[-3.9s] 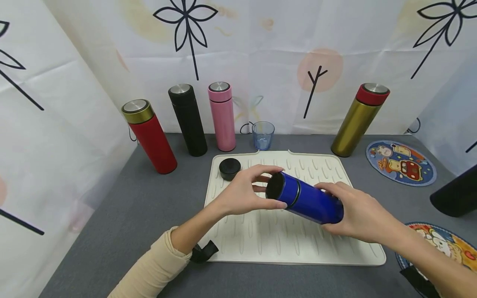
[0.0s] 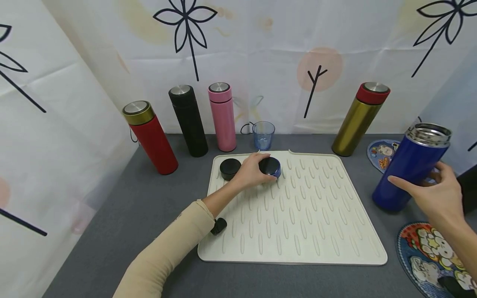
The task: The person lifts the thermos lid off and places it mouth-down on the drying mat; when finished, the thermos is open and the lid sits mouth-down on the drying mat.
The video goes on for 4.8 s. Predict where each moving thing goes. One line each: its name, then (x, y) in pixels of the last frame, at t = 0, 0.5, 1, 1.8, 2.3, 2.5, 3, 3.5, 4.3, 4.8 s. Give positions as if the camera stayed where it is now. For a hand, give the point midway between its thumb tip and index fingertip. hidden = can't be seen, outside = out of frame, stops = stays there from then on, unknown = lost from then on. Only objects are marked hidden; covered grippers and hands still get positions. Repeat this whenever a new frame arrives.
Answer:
blue thermos body: (411, 168) (426, 168) (428, 170) stops
left hand: (273, 166) (272, 164) (271, 164) (272, 163) (272, 159) (269, 153) (263, 148) (264, 153) (258, 165) (258, 168)
right hand: (415, 169) (430, 171) (433, 174) unknown

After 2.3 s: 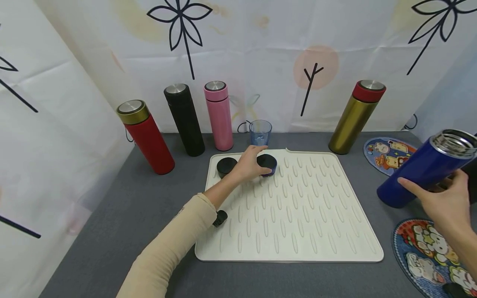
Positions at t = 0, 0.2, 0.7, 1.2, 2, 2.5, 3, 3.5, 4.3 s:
left hand: (269, 158) (266, 152) (260, 147) (261, 152) (255, 164) (255, 167) (258, 171) (261, 176) (261, 171)
right hand: (431, 175) (432, 177) (429, 193) (400, 199) (365, 147) (369, 131) (366, 120) (360, 114) (358, 113)

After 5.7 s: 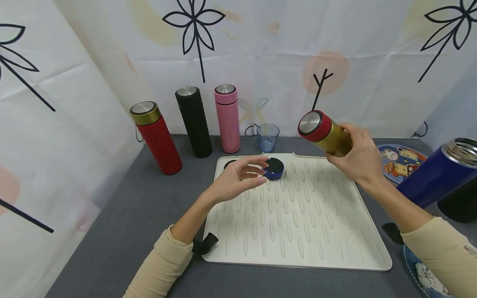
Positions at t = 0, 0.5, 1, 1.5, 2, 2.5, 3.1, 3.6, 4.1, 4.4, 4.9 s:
gold thermos body: (337, 140) (319, 162) (309, 178) (309, 182) (310, 180) (312, 186) (312, 185) (313, 185) (314, 190) stops
red thermos lid with silver top: (315, 126) (292, 154) (279, 174) (279, 179) (280, 173) (282, 179) (282, 178) (284, 175) (286, 183) stops
left hand: (265, 171) (269, 169) (281, 176) (285, 180) (284, 170) (281, 181) (282, 180) (285, 174) (284, 185) (285, 188) (284, 184)
right hand: (335, 141) (318, 162) (308, 178) (307, 183) (309, 182) (309, 186) (309, 186) (311, 186) (311, 191) stops

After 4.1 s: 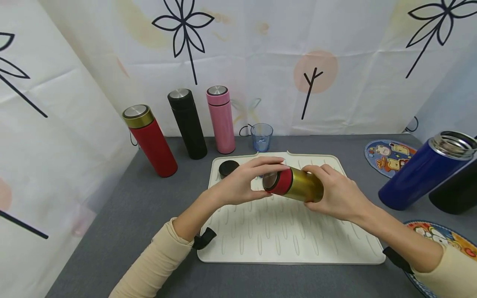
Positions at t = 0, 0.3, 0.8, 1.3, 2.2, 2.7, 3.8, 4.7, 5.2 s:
red thermos lid with silver top: (277, 180) (277, 182) (277, 181) (277, 183) (280, 174) (282, 178) (283, 176) (284, 172) (285, 170)
left hand: (277, 183) (278, 186) (277, 182) (277, 186) (282, 171) (281, 178) (283, 174) (286, 167) (286, 165)
right hand: (304, 188) (303, 190) (304, 190) (304, 192) (307, 187) (310, 190) (310, 191) (313, 186) (315, 185)

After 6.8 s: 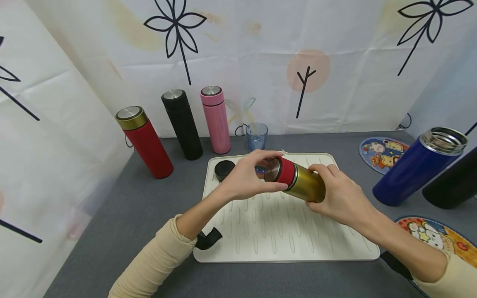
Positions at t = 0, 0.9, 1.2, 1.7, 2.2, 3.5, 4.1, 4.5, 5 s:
gold thermos body: (310, 185) (325, 166) (331, 155) (334, 130) (341, 116) (348, 118) (346, 121) stops
red thermos lid with silver top: (280, 173) (274, 167) (279, 170) (291, 173) (296, 173) (304, 165) (304, 163) (303, 163) (298, 165)
left hand: (283, 171) (278, 165) (283, 169) (294, 172) (299, 173) (306, 165) (306, 161) (306, 161) (301, 155)
right hand: (309, 188) (326, 165) (332, 150) (335, 125) (345, 109) (352, 110) (348, 114) (349, 115) (358, 116)

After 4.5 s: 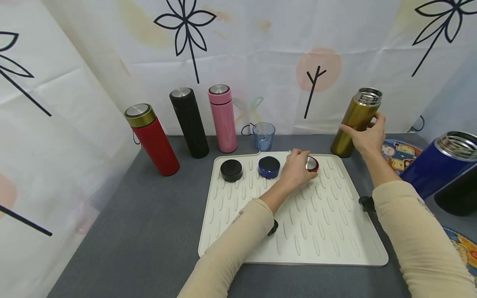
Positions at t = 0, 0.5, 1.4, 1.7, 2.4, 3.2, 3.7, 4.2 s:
left hand: (314, 162) (308, 156) (286, 156) (280, 157) (266, 158) (221, 149) (190, 148) (166, 153)
right hand: (360, 116) (368, 117) (352, 134) (346, 138) (334, 149) (319, 160) (310, 166) (296, 168)

